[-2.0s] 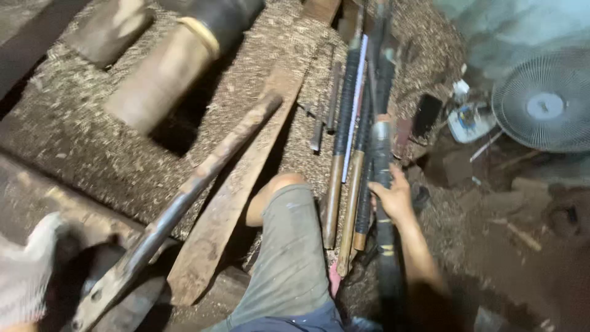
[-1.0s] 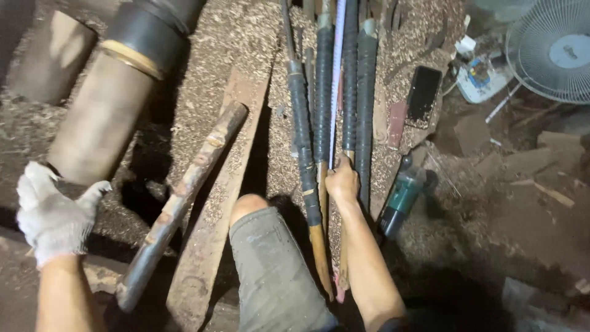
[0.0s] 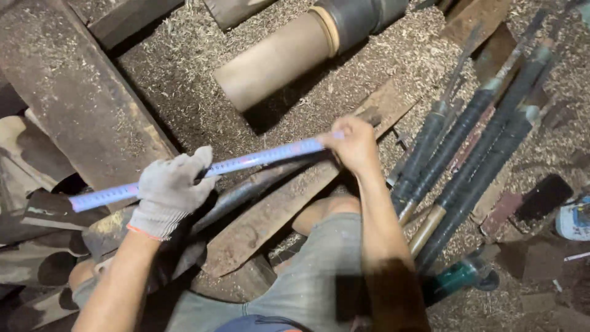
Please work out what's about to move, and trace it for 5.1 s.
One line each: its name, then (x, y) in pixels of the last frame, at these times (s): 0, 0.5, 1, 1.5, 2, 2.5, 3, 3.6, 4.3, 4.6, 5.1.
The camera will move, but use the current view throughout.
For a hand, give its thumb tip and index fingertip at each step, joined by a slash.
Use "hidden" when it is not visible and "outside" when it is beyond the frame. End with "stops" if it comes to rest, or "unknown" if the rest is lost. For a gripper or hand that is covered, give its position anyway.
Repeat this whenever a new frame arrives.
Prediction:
pale blue measuring tape strip: (210, 171) (239, 123) (242, 130) stops
left hand: (218, 176)/(213, 156) (219, 139)/(209, 127) (214, 140)/(204, 129) (211, 140)/(205, 130) (208, 139)/(205, 130) (207, 138)/(204, 128) (207, 140)/(203, 129) (202, 148)/(202, 128) (204, 142)/(205, 132) (203, 146)/(203, 137) (202, 141)/(202, 128)
right hand: (322, 136)/(331, 133) (323, 69)/(329, 61) (325, 76)/(330, 65) (328, 71)/(331, 64) stops

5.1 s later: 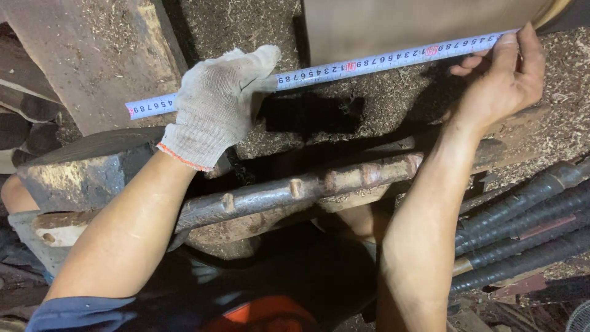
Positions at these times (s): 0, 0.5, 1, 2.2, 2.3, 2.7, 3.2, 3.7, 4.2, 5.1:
pale blue measuring tape strip: (324, 73) (309, 122) (524, 215) (496, 237) stops
turning chisel with yellow-banded black wrap: (513, 203) (513, 203) (513, 203) hidden hidden (292, 289) (283, 272) (274, 288) (263, 303) (265, 297)
notched metal tool rest bar: (292, 190) (292, 190) (292, 138) (272, 155) (272, 155) (272, 155) (229, 150) (257, 131) (262, 139) (265, 138)
left hand: (264, 81)/(274, 59) (299, 106)/(287, 104) (218, 199)/(242, 115) (383, 12)/outside (406, 11)/outside (299, 124)/(272, 29) (213, 168)/(211, 114) (321, 161)/(332, 144) (314, 153)/(314, 147) (309, 154)/(313, 145)
right hand: (515, 33)/(522, 15) (471, 124)/(503, 109) (460, 260)/(457, 259) unknown

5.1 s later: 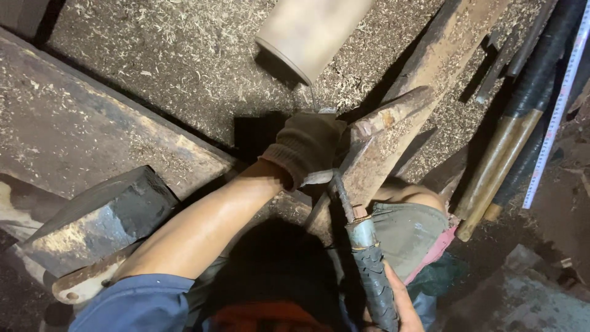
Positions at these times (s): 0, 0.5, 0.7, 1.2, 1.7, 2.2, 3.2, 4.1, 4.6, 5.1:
turning chisel with yellow-banded black wrap: (372, 275) (377, 274) (377, 275) (374, 276) (374, 275) (373, 272) (365, 255) (359, 247) (362, 243) (365, 239)
notched metal tool rest bar: (295, 157) (296, 159) (296, 160) (296, 160) (299, 159) (298, 158) (290, 159) (286, 158) (284, 155) (275, 155)
left hand: (335, 147)/(335, 138) (344, 140)/(337, 136) (343, 142)/(338, 136) (339, 138)/(334, 135) (338, 137)/(333, 132) (330, 146)/(334, 137) (326, 152)/(321, 128) (325, 159)/(334, 136) (323, 162)/(330, 137) (319, 150)/(320, 138)
right hand: (374, 311)/(384, 266) (384, 313)/(391, 268) (386, 312)/(389, 269) (382, 310)/(388, 265) (376, 320)/(386, 264) (377, 307)/(383, 262) (379, 260)/(368, 255) (374, 263)/(365, 255) unknown

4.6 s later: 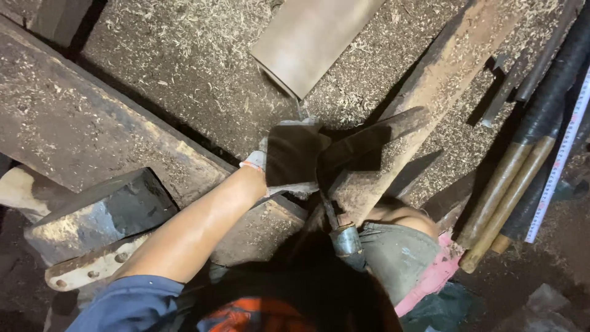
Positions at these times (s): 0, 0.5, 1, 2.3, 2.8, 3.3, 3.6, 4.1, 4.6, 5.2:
pale blue measuring tape strip: (564, 143) (564, 143) (564, 143) (564, 143) (579, 115) (290, 214) (236, 132) (258, 69) (249, 65) (256, 65)
turning chisel with yellow-banded black wrap: (361, 267) (365, 263) (368, 260) (507, 111) (485, 88) stops
notched metal tool rest bar: (281, 168) (273, 167) (272, 171) (255, 154) (246, 141) (265, 157) stops
left hand: (316, 176)/(324, 153) (314, 165)/(315, 154) (281, 196)/(256, 154) (321, 62)/(277, 60) (213, 194)/(186, 184) (298, 185)/(282, 166) (246, 126)/(235, 111) (258, 98)/(245, 88) stops

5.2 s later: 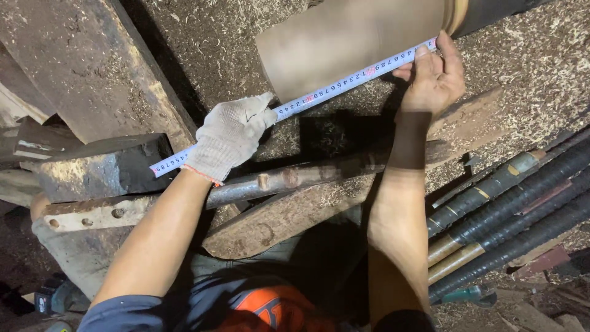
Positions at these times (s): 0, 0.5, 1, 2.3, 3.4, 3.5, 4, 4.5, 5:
pale blue measuring tape strip: (297, 106) (300, 105) (298, 91) (292, 94) (387, 148) (518, 223) (542, 149) stops
turning chisel with thick black-wrapped handle: (525, 242) (525, 242) (525, 242) (525, 242) (525, 242) (525, 242) (525, 242) (519, 199) outside
notched metal tool rest bar: (261, 184) (261, 184) (261, 184) (261, 184) (261, 184) (261, 184) (261, 184) (281, 138) (257, 156)
left hand: (274, 116)/(269, 100) (273, 115)/(270, 99) (268, 102)/(263, 86) (264, 102)/(264, 92) (341, 181)/(338, 155) (313, 111)/(295, 51) (264, 135)/(244, 73) (214, 157)/(237, 113) (232, 163)/(250, 134)
right hand: (424, 47)/(444, 30) (425, 45)/(442, 28) (441, 28)/(453, 9) (437, 21)/(436, 18) (399, 247)/(402, 243) (435, 271)/(433, 269) (449, 219)/(460, 220) (449, 218)/(464, 220) outside

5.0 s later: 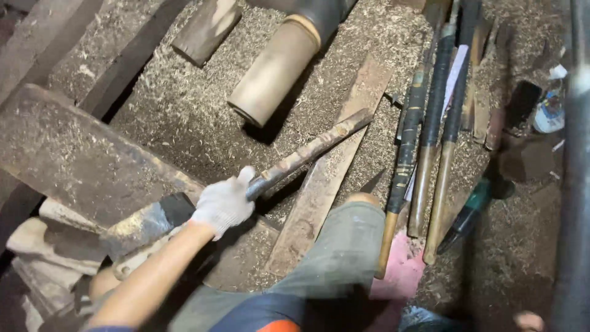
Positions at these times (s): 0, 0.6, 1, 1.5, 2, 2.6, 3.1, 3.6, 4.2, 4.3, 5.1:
turning chisel with thick black-wrapped handle: (573, 212) (370, 294) (343, 280) (364, 296) (343, 276) (348, 285) (341, 276) (338, 271) (340, 274) (340, 274) (335, 261)
left hand: (250, 200)/(252, 176) (262, 188)/(260, 174) (295, 175)/(291, 171) (292, 180)/(292, 170) (290, 180)/(292, 169) (290, 178)/(290, 169) (291, 182)/(292, 170) (290, 180)/(292, 169) (291, 178)/(293, 171) (292, 175)/(294, 169) (295, 178)/(289, 171)
right hand: (577, 285)/(538, 272) (391, 322)/(385, 292) outside/(375, 288) (399, 314)/(393, 298) (380, 290)/(372, 291) (384, 307)/(374, 303) (372, 330)/(375, 291) outside/(371, 284) outside/(371, 286) (367, 330)/(371, 287) outside/(365, 272)

